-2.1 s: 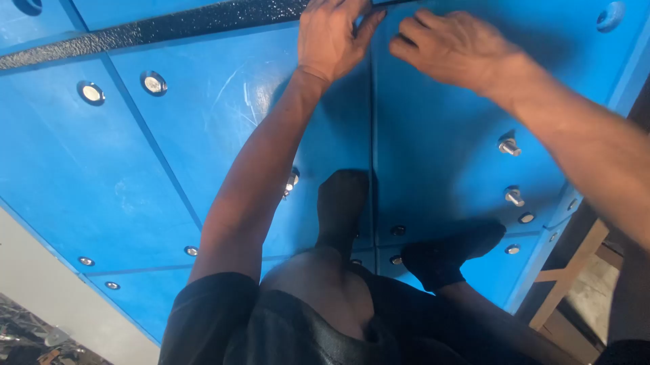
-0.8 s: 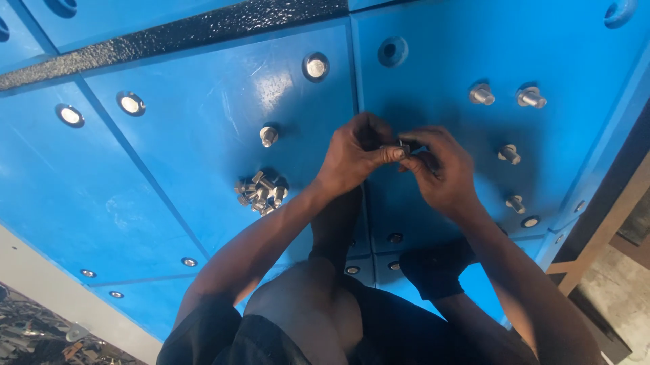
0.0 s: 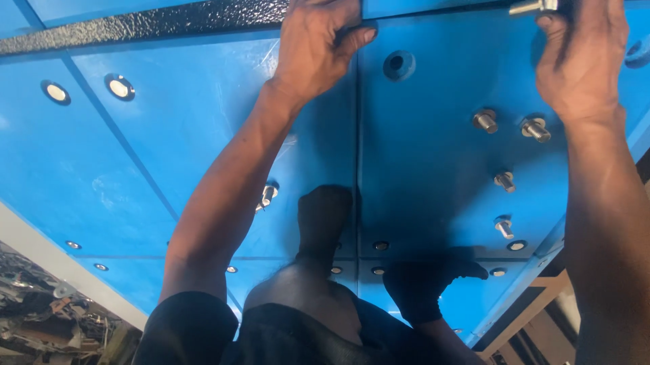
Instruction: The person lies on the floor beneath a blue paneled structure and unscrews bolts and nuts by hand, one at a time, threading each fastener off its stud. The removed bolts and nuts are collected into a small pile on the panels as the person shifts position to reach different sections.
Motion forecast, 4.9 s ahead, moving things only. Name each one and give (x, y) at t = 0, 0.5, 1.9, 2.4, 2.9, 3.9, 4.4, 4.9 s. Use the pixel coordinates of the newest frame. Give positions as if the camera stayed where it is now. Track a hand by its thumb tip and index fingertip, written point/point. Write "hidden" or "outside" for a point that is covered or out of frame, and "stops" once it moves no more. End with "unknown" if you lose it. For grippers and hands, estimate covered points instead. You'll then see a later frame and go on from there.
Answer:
silver hex bolt: (533, 7) (535, 5) (385, 75) (391, 72) (393, 75) (389, 74) hidden hidden
metal washer: (542, 6) (545, 3) hidden hidden (392, 76) (388, 76) hidden hidden
left hand: (370, 34)/(353, 27) (377, 30)/(355, 29) (382, 25)/(369, 22) (383, 26)/(369, 22) (380, 27)/(368, 15) (380, 25)/(372, 11) (381, 23)/(373, 12) (380, 24)/(368, 21)
right hand: (559, 33)/(563, 18) (565, 21)/(568, 4) (397, 82)/(386, 71) (404, 78)/(399, 74) (400, 78)/(404, 78) (394, 81)/(399, 76) (412, 83)/(395, 76) (407, 77)/(404, 72)

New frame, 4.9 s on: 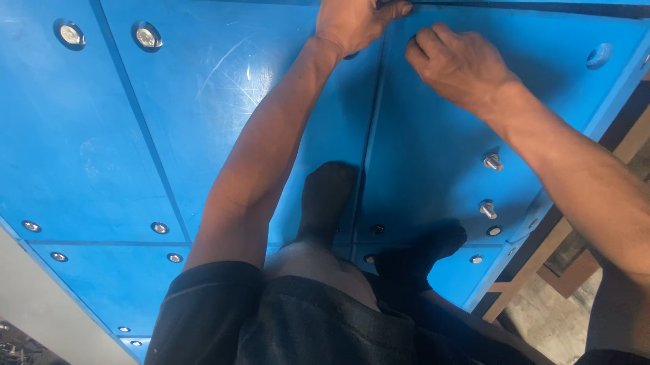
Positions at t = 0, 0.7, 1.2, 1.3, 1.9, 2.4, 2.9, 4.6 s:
left hand: (405, 8)/(392, 7) (406, 10)/outside (403, 7)/outside (403, 7)/outside (402, 11)/outside (401, 10)/outside (402, 7)/outside unknown
right hand: (426, 55)/(424, 50) (426, 53)/(427, 47) (421, 56)/(432, 35) (417, 68)/(432, 37) (425, 58)/(421, 48) (427, 56)/(418, 47) (407, 53)/(430, 44) (405, 68)/(429, 44)

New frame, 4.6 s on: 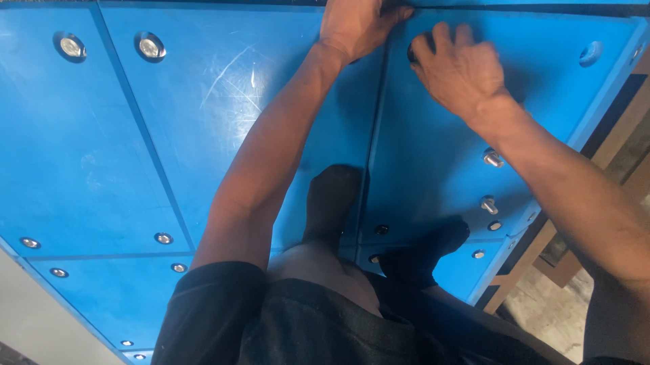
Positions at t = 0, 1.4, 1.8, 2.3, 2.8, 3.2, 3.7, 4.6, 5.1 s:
right hand: (409, 71)/(433, 48) (412, 72)/(432, 47) (421, 61)/(431, 50) (420, 62)/(432, 53) (416, 58)/(439, 60) (412, 61)/(429, 47) (412, 63)/(427, 46) (426, 61)/(432, 47) (407, 55)/(431, 59)

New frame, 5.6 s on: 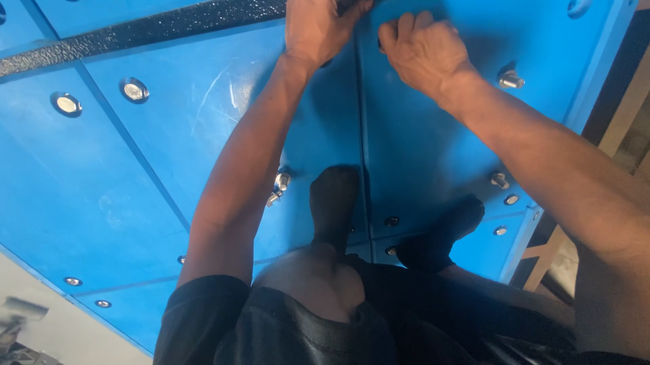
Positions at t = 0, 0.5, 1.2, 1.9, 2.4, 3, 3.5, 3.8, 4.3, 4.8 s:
silver hex bolt: (387, 39) (385, 42) (388, 37) (426, 63) (459, 85) (537, 204) (475, 142) (456, 136) (451, 146) (446, 140)
metal washer: hidden hidden hidden hidden (394, 44) (397, 46) (399, 48) (400, 49) (441, 133) (460, 144)
left hand: (368, 5)/(354, 2) (373, 6)/(349, 10) (373, 5)/outside (370, 9)/(357, 4) (379, 51)/(386, 44) (370, 39)/(372, 40) (385, 46)/(385, 41) (389, 61)/(396, 48) (435, 148)/(444, 122) (443, 156)/(459, 136)
right hand: (390, 51)/(402, 40) (378, 66)/(407, 40) (380, 43)/(407, 50) (391, 50)/(402, 45) (469, 96)/(488, 77) (561, 215)/(560, 205) (490, 150)/(485, 149) (475, 140)/(456, 141) (469, 154)/(458, 150) (449, 151)/(455, 134)

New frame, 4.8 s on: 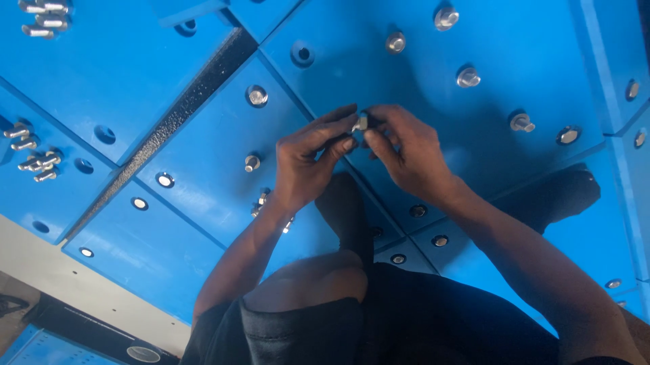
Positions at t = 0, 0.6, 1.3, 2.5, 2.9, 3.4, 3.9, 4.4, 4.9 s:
silver hex bolt: (361, 123) (387, 109) outside outside outside outside outside outside outside
metal washer: (357, 125) (396, 105) outside outside outside outside outside outside outside
left hand: (353, 142)/(354, 118) (397, 118)/(410, 69) (283, 40)/(253, 41) (284, 37)/(265, 49) (282, 37)/(265, 50) (277, 35)/(260, 47) stops
right hand: (369, 132)/(370, 112) (403, 103)/(382, 107) outside outside outside outside outside outside outside

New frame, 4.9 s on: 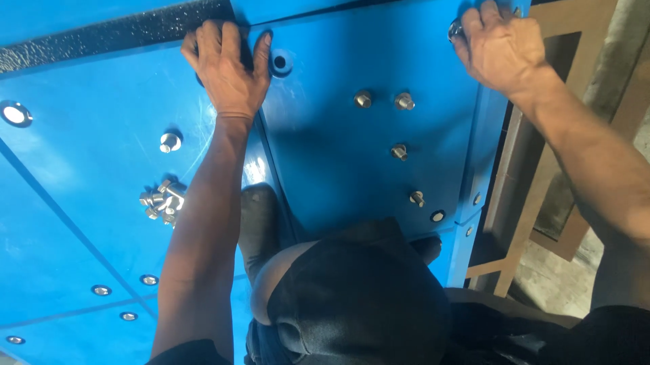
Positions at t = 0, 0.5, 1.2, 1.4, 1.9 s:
right hand: (456, 40)/(478, 31) (450, 40)/(474, 42) (456, 43)/(465, 30) (447, 39)/(466, 30) (453, 43)/(481, 18)

